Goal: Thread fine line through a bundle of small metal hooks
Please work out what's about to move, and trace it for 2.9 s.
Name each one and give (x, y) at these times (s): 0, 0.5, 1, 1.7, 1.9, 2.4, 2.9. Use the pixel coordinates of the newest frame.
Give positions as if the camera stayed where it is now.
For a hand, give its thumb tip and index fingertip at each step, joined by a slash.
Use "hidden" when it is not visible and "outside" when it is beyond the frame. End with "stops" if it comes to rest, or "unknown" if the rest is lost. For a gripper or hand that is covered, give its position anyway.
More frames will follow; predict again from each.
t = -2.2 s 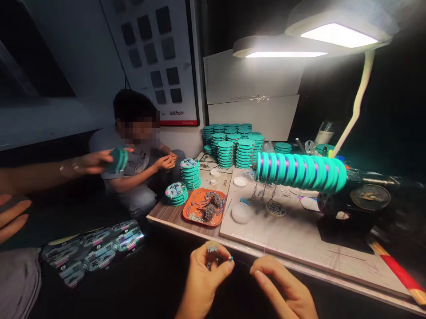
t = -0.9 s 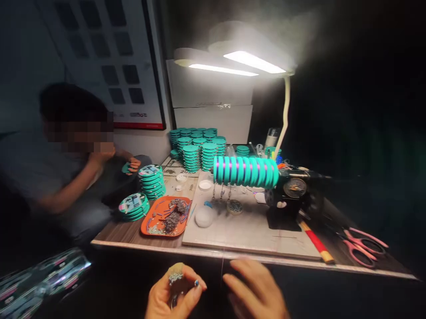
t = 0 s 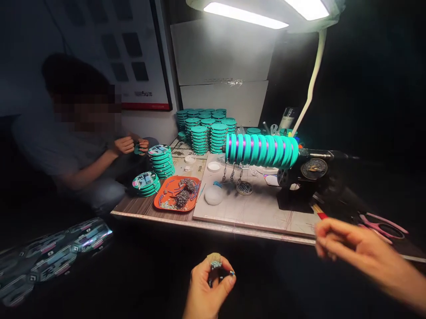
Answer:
bundle of small metal hooks: (216, 268) (218, 272) (221, 276) (217, 273) (219, 275) (214, 277) (197, 274)
fine purple line: hidden (244, 274) (243, 274) (242, 274) (242, 274) (227, 269) (209, 263)
left hand: (235, 274)/(231, 274) (233, 275)/(233, 280) (229, 276)/(233, 282) (229, 276)/(231, 281) (229, 277)/(231, 285) (225, 278)/(224, 286) (213, 270)/(208, 280)
right hand: (310, 235)/(312, 247) (263, 272)/(260, 280) (259, 268)/(257, 280) (258, 269)/(254, 278) (257, 269)/(255, 283) (227, 258)/(233, 271) (204, 251)/(212, 264)

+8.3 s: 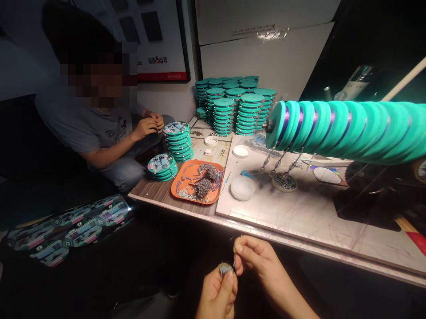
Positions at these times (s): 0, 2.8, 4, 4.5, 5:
left hand: (234, 270)/(234, 291) (229, 270)/(234, 276) (237, 264)/(234, 274) stops

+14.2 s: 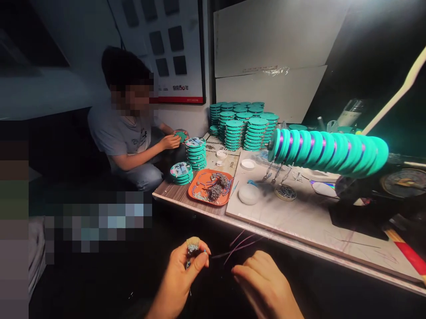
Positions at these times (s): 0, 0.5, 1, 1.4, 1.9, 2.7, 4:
bundle of small metal hooks: (192, 251) (214, 265) (216, 270) (218, 275) (222, 270) (228, 268) (219, 253)
fine purple line: (225, 253) (237, 269) (236, 272) (234, 272) (237, 269) (240, 268) (241, 260)
left hand: (211, 252)/(211, 259) (231, 267)/(231, 270) (231, 271)/(232, 272) (232, 272)/(233, 274) (232, 270)/(233, 272) (235, 269)/(238, 272) (230, 253)/(227, 269)
right hand: (239, 272)/(233, 276) (248, 278)/(246, 286) (245, 275)/(248, 292) (244, 275)/(247, 292) (251, 270)/(242, 272) (253, 266)/(245, 274) (263, 260)/(255, 257)

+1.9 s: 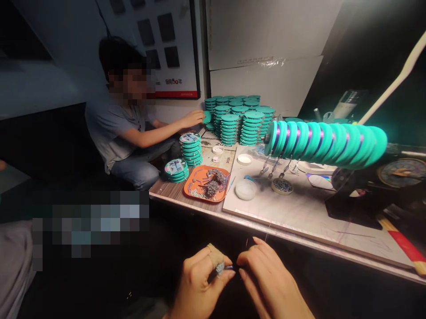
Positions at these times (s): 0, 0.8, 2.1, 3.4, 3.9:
bundle of small metal hooks: (220, 269) (226, 266) (216, 252) (223, 247) (224, 249)
fine purple line: (235, 267) (237, 266) (239, 258) (240, 266) (238, 270)
left hand: (230, 268)/(231, 269) (233, 267)/(236, 269) (227, 252)/(224, 267) (231, 245)/(230, 257) (229, 254)/(228, 259)
right hand: (249, 268)/(240, 271) (251, 264)/(243, 272) (261, 257)/(253, 254) (251, 269)/(247, 275) unknown

